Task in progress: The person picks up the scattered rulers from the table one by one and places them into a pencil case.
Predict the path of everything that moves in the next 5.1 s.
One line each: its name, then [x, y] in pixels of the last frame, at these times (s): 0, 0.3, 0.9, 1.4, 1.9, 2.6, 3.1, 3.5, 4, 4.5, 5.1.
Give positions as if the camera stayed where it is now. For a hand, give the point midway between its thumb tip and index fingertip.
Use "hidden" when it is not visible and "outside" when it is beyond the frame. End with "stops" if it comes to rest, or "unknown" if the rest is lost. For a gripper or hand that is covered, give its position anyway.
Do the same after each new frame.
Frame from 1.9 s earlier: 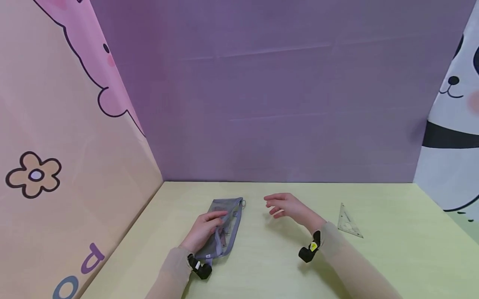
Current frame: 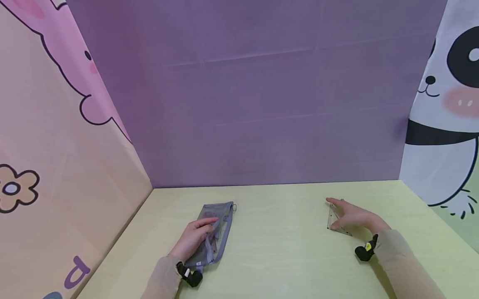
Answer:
clear triangular ruler: [335, 222] [334, 221] [333, 221] [331, 221] [333, 217] [336, 215] [336, 216] [335, 217] [332, 216] [322, 219] [305, 224]
right hand: [318, 211] [318, 213] [315, 213] [314, 209] [320, 207] [324, 207] [325, 206] [326, 205] [324, 205] [315, 208] [296, 213]

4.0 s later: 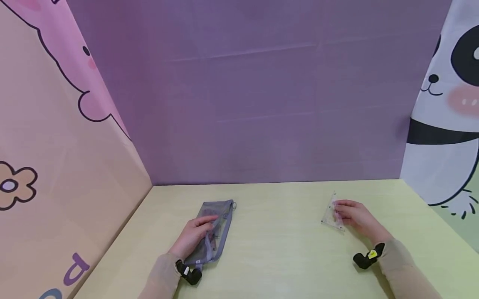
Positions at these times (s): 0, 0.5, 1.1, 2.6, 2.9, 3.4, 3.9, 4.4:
clear triangular ruler: [332, 215] [322, 218] [304, 223] [263, 222] [252, 223] [236, 224] [224, 224] [217, 225]
right hand: [324, 204] [315, 207] [295, 211] [258, 211] [247, 212] [234, 214] [221, 216] [211, 219]

